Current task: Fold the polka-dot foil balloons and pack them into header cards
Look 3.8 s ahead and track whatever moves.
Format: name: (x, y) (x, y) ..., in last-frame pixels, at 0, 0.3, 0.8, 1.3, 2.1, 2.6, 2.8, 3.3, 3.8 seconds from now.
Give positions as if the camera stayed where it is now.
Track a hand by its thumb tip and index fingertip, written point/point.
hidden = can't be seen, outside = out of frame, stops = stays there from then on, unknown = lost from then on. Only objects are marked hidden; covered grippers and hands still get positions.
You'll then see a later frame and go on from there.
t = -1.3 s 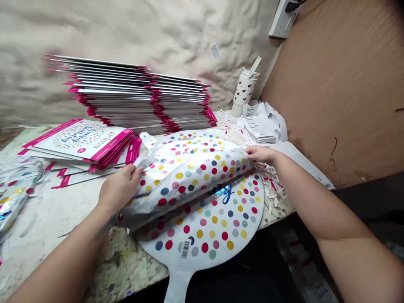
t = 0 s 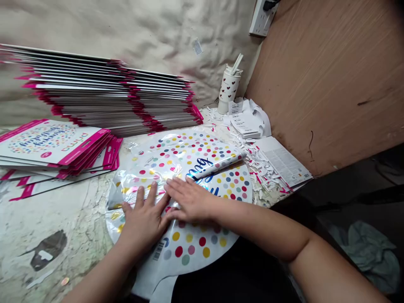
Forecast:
polka-dot happy birthday foil balloon: (177, 167) (177, 169) (170, 166) (168, 165) (192, 119) (170, 215) (170, 212) (178, 213) (182, 203)
left hand: (173, 207)/(171, 189) (181, 202)/(174, 180) (207, 202)/(195, 181) (187, 215)/(187, 209) (153, 227)/(146, 196) (99, 185)/(108, 186) (126, 168)/(124, 170) (171, 177)/(177, 167) (187, 201)/(192, 183)
right hand: (175, 203)/(173, 179) (237, 173)/(239, 158) (194, 153)/(204, 127) (159, 197)/(141, 193) (212, 115)/(208, 115) (203, 222)/(191, 225) (206, 223)/(194, 226) (209, 209)/(198, 214) (211, 188)/(211, 194)

